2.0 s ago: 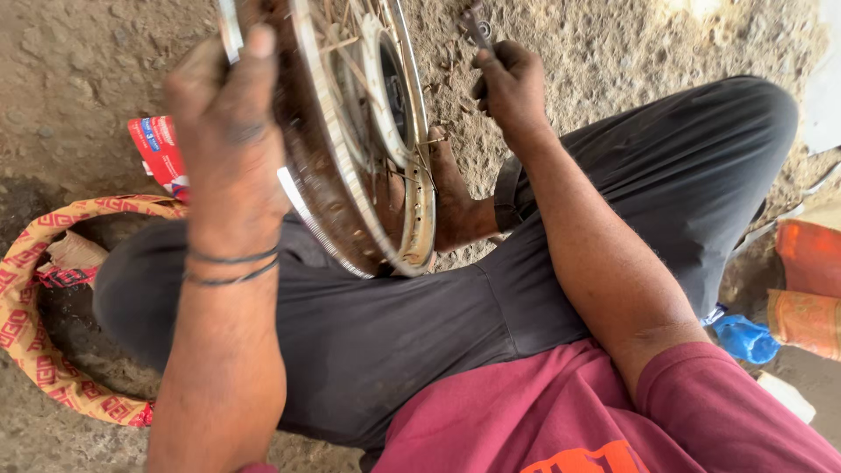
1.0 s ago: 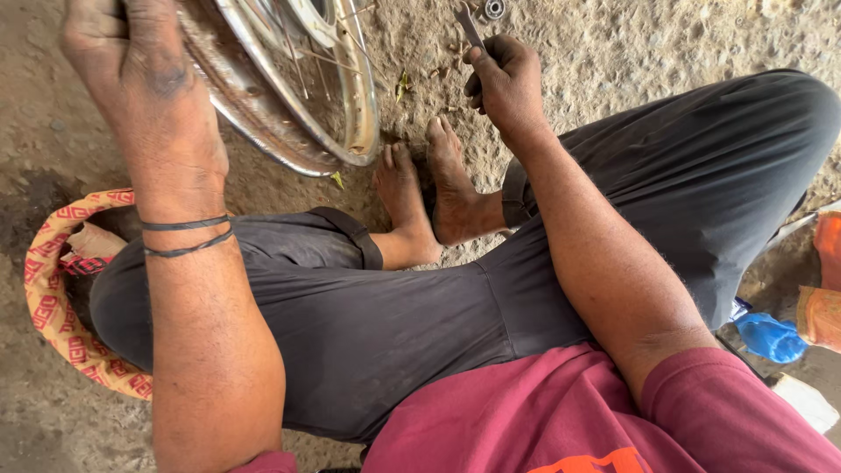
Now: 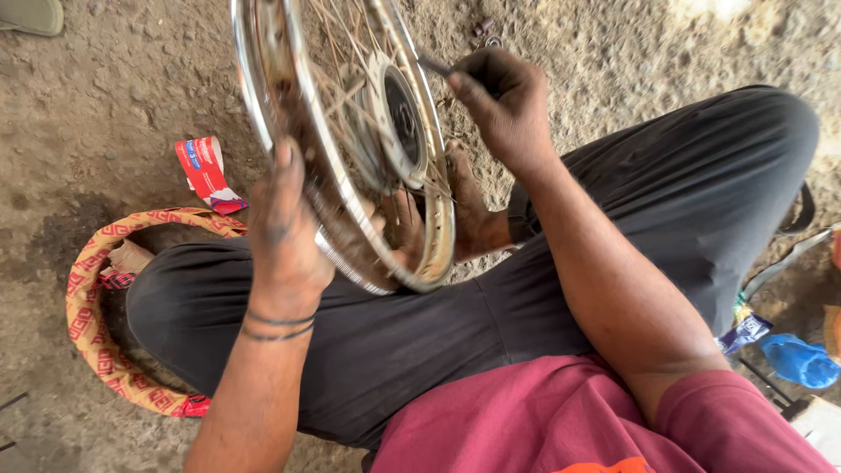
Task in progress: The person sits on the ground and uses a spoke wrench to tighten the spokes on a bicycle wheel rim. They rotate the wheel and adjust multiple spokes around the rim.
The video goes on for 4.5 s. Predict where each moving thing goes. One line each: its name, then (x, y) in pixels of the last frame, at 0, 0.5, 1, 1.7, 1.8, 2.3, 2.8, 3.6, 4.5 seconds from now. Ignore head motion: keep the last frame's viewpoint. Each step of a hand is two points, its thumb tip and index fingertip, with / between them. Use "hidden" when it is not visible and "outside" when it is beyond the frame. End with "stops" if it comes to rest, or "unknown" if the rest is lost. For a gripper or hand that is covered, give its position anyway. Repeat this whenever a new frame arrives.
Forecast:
chrome spoked wheel rim: (357, 125) (302, 124) (301, 126) (297, 134) (290, 134) (236, 117) (229, 129) (293, 149) (292, 135)
flat metal spoke wrench: (443, 71) (291, 146) (287, 144) (280, 143) (272, 128) (216, 108) (221, 124) (228, 147) (253, 162)
left hand: (279, 149)/(312, 123) (168, 119)/(196, 128) (182, 118)/(229, 121) (208, 117)/(233, 118) (211, 119)/(236, 113) (193, 120)/(232, 118) (178, 124)/(221, 128) (194, 141)/(222, 147) (176, 136)/(216, 136)
right hand: (452, 80)/(456, 90) (300, 152)/(301, 147) (297, 147)/(295, 145) (279, 100)/(263, 98) (274, 71)/(254, 61) (194, 37)/(204, 29) outside (225, 94)/(263, 125) (266, 163)/(281, 156)

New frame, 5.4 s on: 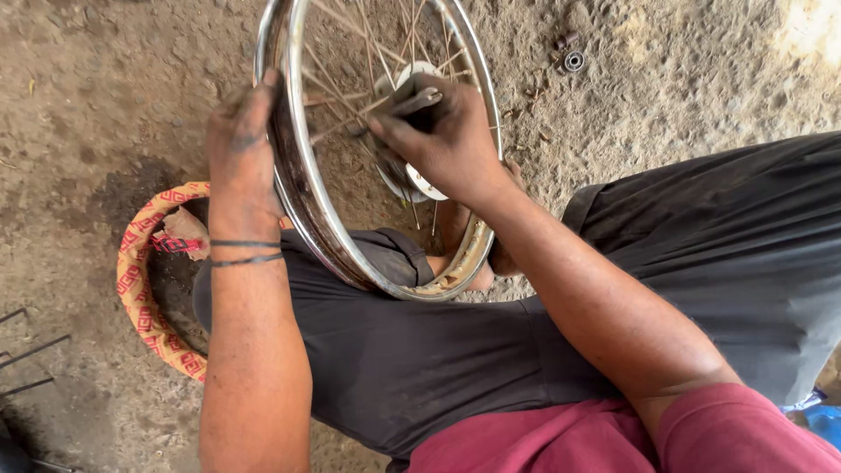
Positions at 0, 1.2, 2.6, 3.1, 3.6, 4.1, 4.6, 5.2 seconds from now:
chrome spoked wheel rim: (381, 129) (374, 121) (382, 120) (390, 120) (375, 120) (374, 101) (357, 92) (372, 133)
flat metal spoke wrench: (399, 110) (316, 89) (351, 99) (345, 102) (332, 80) (325, 55) (317, 31) (330, 70)
left hand: (267, 75)/(286, 89) (255, 77)/(274, 87) (255, 88)/(290, 96) (259, 84)/(284, 98) (267, 86)/(292, 98) (282, 78)/(300, 92) (278, 69)/(299, 84) (277, 92)/(303, 103)
right hand: (374, 116)/(381, 114) (318, 70)/(321, 57) (347, 95)/(364, 94) (342, 98)/(340, 101) (323, 21)/(336, 16) (274, 85)/(280, 2) outside (324, 39)/(335, 33)

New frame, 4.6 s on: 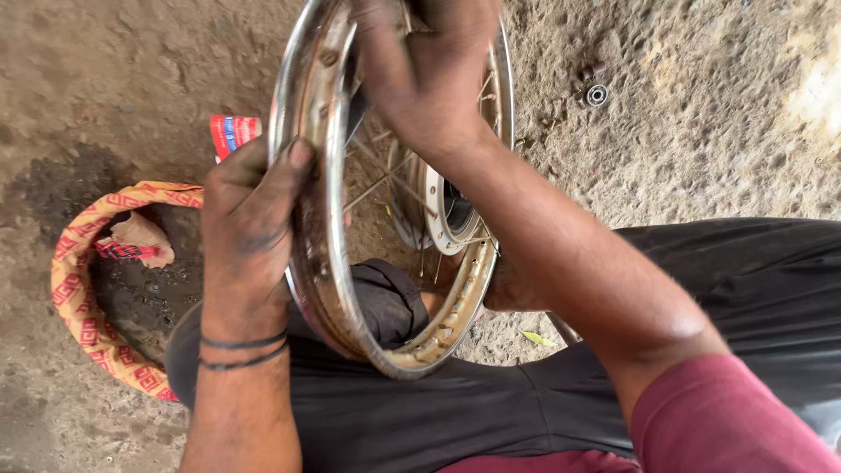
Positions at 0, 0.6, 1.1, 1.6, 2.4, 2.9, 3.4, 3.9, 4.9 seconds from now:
chrome spoked wheel rim: (392, 177) (397, 213) (394, 213) (389, 227) (395, 226) (404, 221) (401, 212) (416, 208) (408, 210)
flat metal spoke wrench: (357, 105) (367, 157) (364, 239) (369, 197) (372, 173) (336, 108) (365, 241) outside (358, 129)
left hand: (299, 144)/(320, 155) (291, 162)/(318, 167) (286, 157)/(315, 165) (290, 167)/(315, 160) (288, 157)/(316, 153) (292, 150)/(322, 152) (298, 152)/(326, 154) (312, 146)/(337, 142) (292, 152)/(323, 153)
right hand: (316, 19)/(338, 16) (368, 122)/(384, 120) (373, 239)/(381, 239) (376, 187)/(391, 162) (388, 161)/(393, 160) (329, 61)/(342, 36) (360, 239)/(387, 232) outside (361, 92)/(387, 63)

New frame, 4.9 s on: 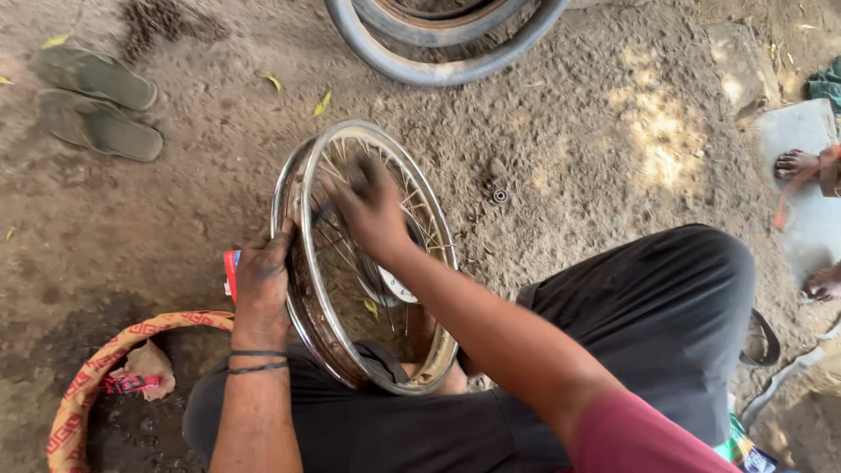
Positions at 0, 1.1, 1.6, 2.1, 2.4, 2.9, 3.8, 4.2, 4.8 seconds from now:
chrome spoked wheel rim: (368, 256) (367, 253) (368, 249) (367, 252) (371, 247) (362, 236) (366, 238) stops
flat metal spoke wrench: (328, 205) (317, 185) (342, 256) (312, 217) (349, 259) (313, 170) (317, 202) (342, 226) (349, 247)
left hand: (290, 227)/(309, 229) (288, 227)/(303, 230) (291, 227)/(305, 228) (278, 229)/(291, 228) (293, 223)/(299, 221) (285, 213)/(295, 214) (283, 215)/(294, 213) (288, 215)/(300, 213) (294, 220)/(306, 218)
right hand: (328, 182)/(341, 171) (310, 159)/(319, 149) (340, 266)/(354, 260) (314, 209)/(318, 191) (338, 260)/(356, 250) (306, 158)/(316, 138) (318, 192)/(330, 175) (354, 228)/(368, 216) (346, 245)/(367, 241)

